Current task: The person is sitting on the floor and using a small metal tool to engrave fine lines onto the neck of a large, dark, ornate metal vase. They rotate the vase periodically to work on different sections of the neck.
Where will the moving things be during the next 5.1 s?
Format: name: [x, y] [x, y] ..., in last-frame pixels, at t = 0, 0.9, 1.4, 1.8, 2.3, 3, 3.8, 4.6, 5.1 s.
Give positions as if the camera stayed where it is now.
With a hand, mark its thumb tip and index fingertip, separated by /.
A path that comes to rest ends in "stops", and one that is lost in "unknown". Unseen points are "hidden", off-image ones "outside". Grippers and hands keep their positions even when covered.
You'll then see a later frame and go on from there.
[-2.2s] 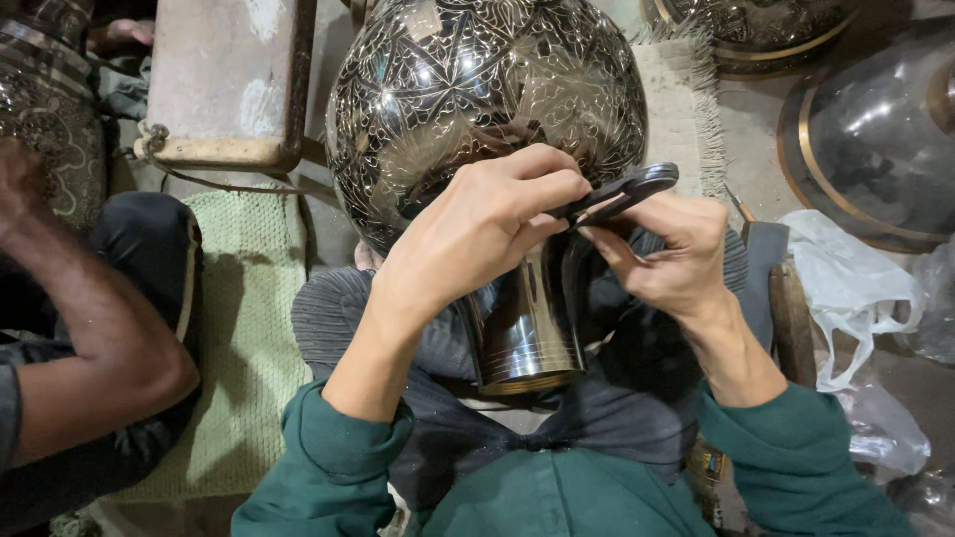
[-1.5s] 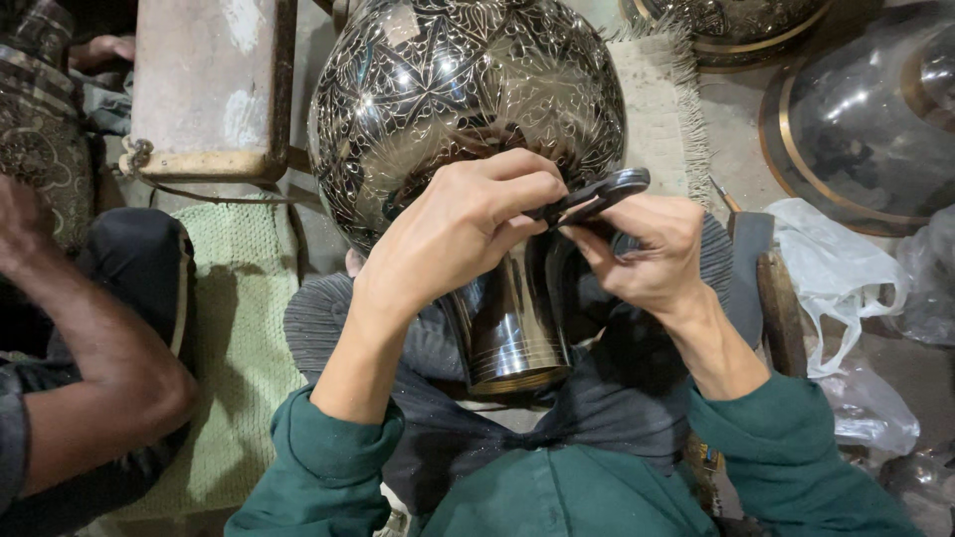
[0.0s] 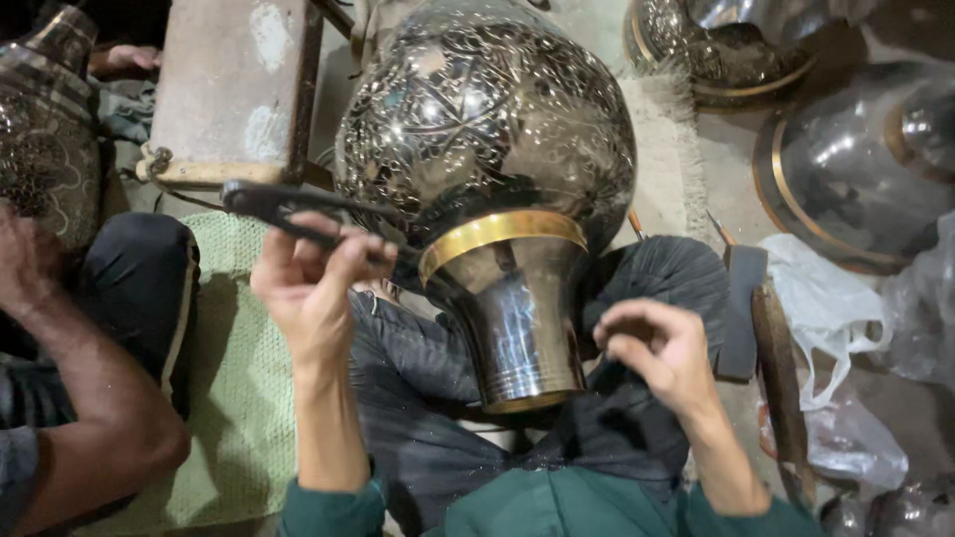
large dark engraved metal vase: [492, 186] [492, 186] [513, 180] [513, 191] [528, 179] [512, 193] [469, 182] [456, 178] [464, 175]
black metal divider compass: [310, 216] [755, 179] [695, 55] [707, 91] [723, 139] [728, 180] [686, 245] [661, 288] [650, 282]
left hand: [355, 237]/[342, 224] [331, 237]/[338, 228] [388, 240]/[410, 220] [373, 118]/[365, 106] [378, 214]/[397, 211] [352, 173]/[383, 162] [382, 175]/[335, 147] [556, 348]/[567, 281] [558, 348]/[566, 274]
right hand: [610, 341]/[608, 322] [749, 191]/[736, 168] [684, 69]/[669, 75] [643, 209]/[638, 206] [728, 114]/[711, 119] [708, 174]/[696, 181] [679, 231]/[665, 235] [635, 304]/[656, 241] [631, 299]/[642, 234]

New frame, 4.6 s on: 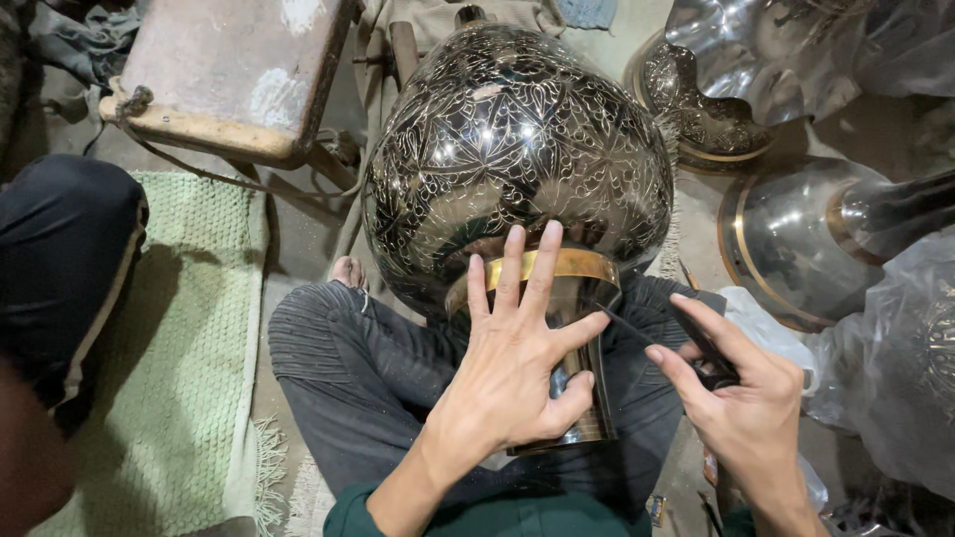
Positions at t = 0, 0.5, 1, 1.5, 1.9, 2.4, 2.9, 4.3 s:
large dark engraved metal vase: [522, 209] [529, 208] [530, 208] [524, 208] [517, 211] [501, 211] stops
black metal divider compass: [683, 340] [677, 334] [672, 329] [669, 328] [639, 311] [626, 303] [623, 302] [615, 298]
left hand: [588, 386]/[605, 323] [588, 386]/[605, 316] [589, 382]/[605, 314] [585, 386]/[601, 316] [561, 444]/[591, 391] [571, 414]/[585, 391] stops
right hand: [655, 351]/[685, 296] [654, 346]/[676, 289] [653, 344]/[672, 290] [649, 346]/[666, 288] [683, 349]/[611, 294] [671, 323]/[594, 299] [668, 312]/[590, 302] [668, 315]/[596, 299]

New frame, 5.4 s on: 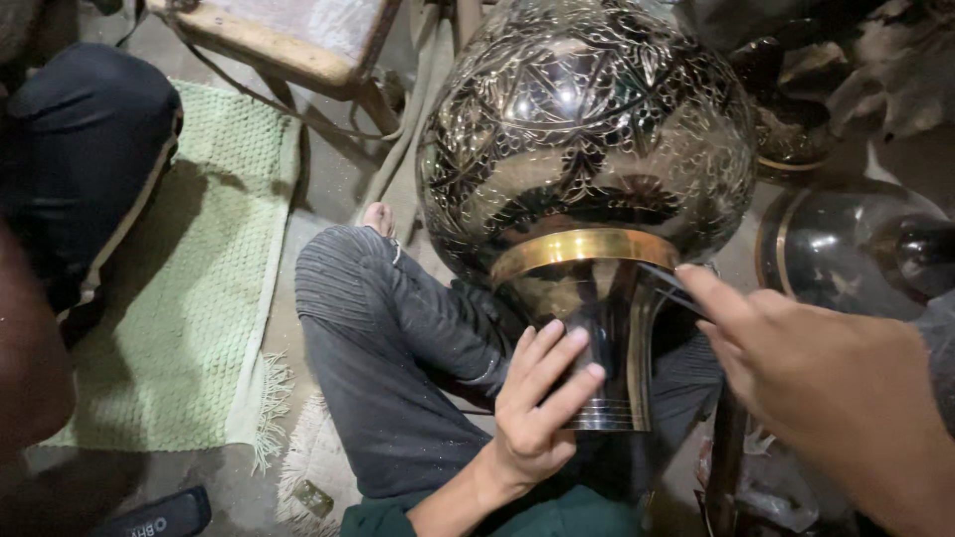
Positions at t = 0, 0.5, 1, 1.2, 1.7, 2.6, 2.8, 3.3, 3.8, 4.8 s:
large dark engraved metal vase: [585, 186] [577, 187] [573, 190] [573, 191] [573, 193] [563, 183] [565, 181] [564, 180] [567, 178] [578, 185]
black metal divider compass: [686, 292] [664, 293] [661, 292] [657, 290] [612, 283] hidden hidden hidden hidden hidden
left hand: [578, 396]/[596, 365] [580, 408]/[613, 385] [581, 401]/[613, 383] [581, 403]/[614, 385] [583, 404]/[618, 378] [589, 413]/[614, 387] [588, 413]/[615, 388] [589, 414]/[613, 388] [503, 364]/[503, 316] [451, 105]/[436, 83]
right hand: [718, 346]/[694, 275] [667, 334]/[663, 270] [675, 335]/[664, 268] [676, 338]/[659, 272] [647, 306]/[597, 275] [569, 307]/[587, 301] [568, 302]/[577, 297] [577, 314]/[586, 307] [677, 274]/[662, 221] [702, 221]/[693, 201]

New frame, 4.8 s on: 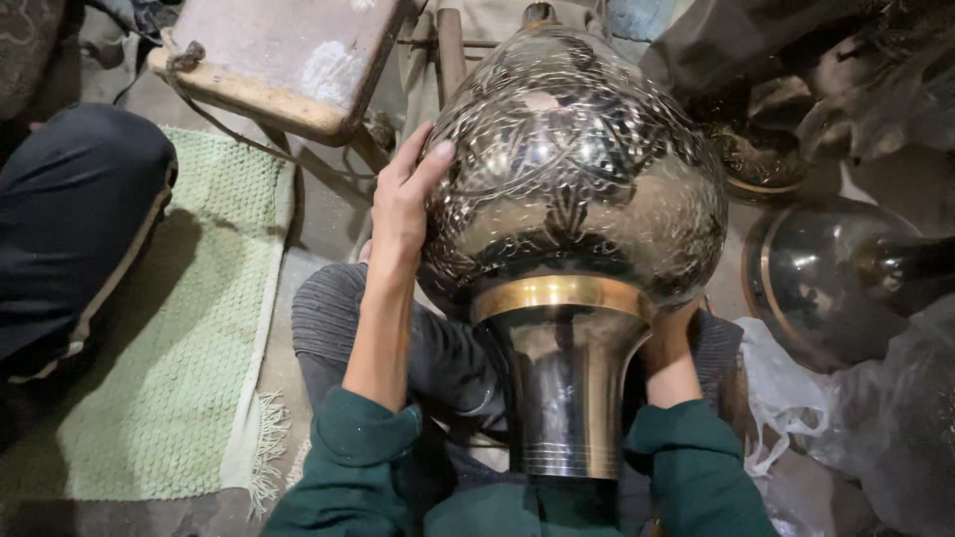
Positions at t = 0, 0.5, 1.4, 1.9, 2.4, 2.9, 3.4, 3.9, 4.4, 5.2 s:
large dark engraved metal vase: [570, 224] [574, 231] [574, 238] [562, 242] [552, 238] [550, 238] [548, 238] [566, 227] [579, 231] [581, 231]
black metal divider compass: hidden [777, 324] [695, 382] [648, 357] hidden hidden hidden [780, 144] [754, 232] [711, 379]
left hand: [441, 155]/[428, 129] [537, 306]/[497, 256] [608, 418]/[625, 357] [581, 514]/[582, 465] [573, 473]/[588, 457] [576, 482]/[590, 462] [565, 470]/[586, 451] [387, 230]/[424, 206] [408, 172]/[425, 152] [625, 421]/[639, 365]
right hand: [698, 252]/[688, 231] [725, 317]/[769, 278] [675, 392]/[702, 337] [688, 394]/[615, 335] [643, 360]/[590, 313] [661, 362]/[596, 309] [682, 366]/[601, 315] [750, 160]/[794, 112] [765, 214]/[771, 181] [686, 388]/[720, 340]

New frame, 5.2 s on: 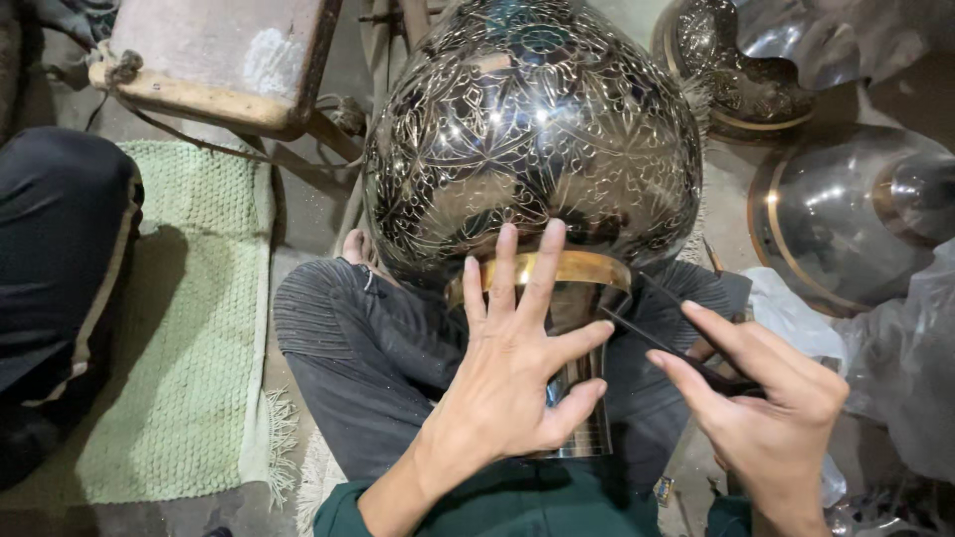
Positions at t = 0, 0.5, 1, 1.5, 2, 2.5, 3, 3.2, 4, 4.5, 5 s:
black metal divider compass: [686, 343] [684, 347] [667, 339] [623, 321] [621, 318] [620, 314] [618, 314] [621, 306] [712, 382] hidden hidden
left hand: [598, 395]/[608, 336] [595, 393]/[611, 329] [603, 418]/[592, 343] [533, 435]/[552, 396] [539, 429]/[556, 403] [553, 425]/[561, 416] [560, 423]/[558, 422] [553, 426]/[559, 418] [278, 359]/[265, 337] [327, 388]/[327, 372] [460, 392]/[489, 382]
right hand: [662, 355]/[692, 302] [658, 357]/[689, 305] [658, 355]/[660, 308] [656, 352]/[585, 305] [657, 346]/[587, 305] [665, 346]/[586, 299] [668, 342]/[590, 299] [672, 340]/[590, 288] [695, 390]/[716, 365] [723, 346]/[725, 331] [636, 236]/[645, 211]

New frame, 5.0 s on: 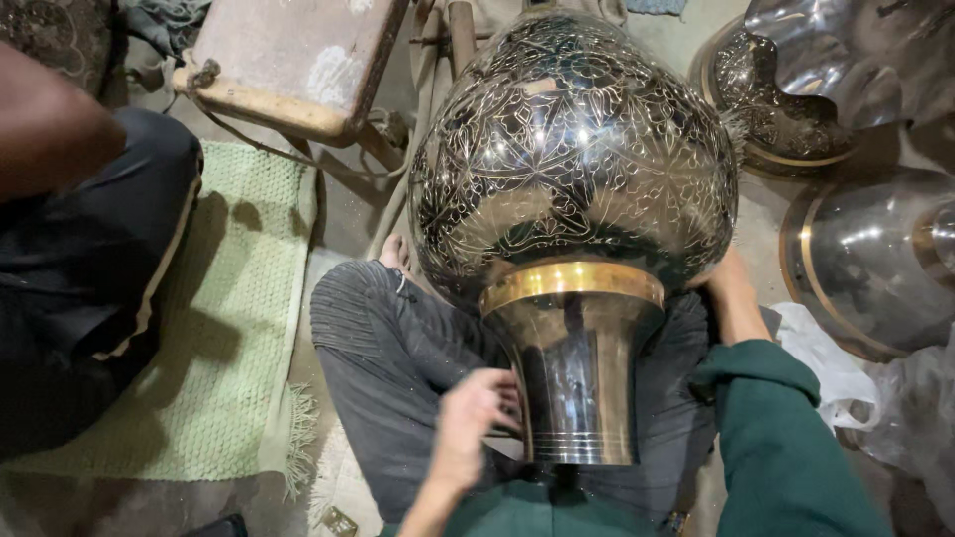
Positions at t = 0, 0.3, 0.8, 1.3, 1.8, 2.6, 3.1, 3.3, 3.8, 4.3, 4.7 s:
orange-handled engraving tool: hidden hidden hidden hidden hidden [779, 360] [696, 346] [668, 324] [661, 335] [666, 335] [669, 335]
left hand: [488, 390]/[515, 385] [515, 374]/[570, 380] [504, 376]/[581, 384] [488, 349]/[523, 369] [411, 158]/[429, 129] [419, 289]/[423, 281] [505, 389]/[546, 369] [529, 409]/[556, 378] [533, 422]/[564, 384] stops
right hand: [670, 258]/[681, 234] [652, 223]/[663, 203] [645, 205]/[655, 192] [735, 239]/[728, 240] [718, 219]/[701, 208] [833, 332]/[788, 346] [684, 337]/[713, 330] [655, 335]/[733, 302] [624, 332]/[678, 300] [613, 327]/[660, 287] [614, 323]/[631, 310]

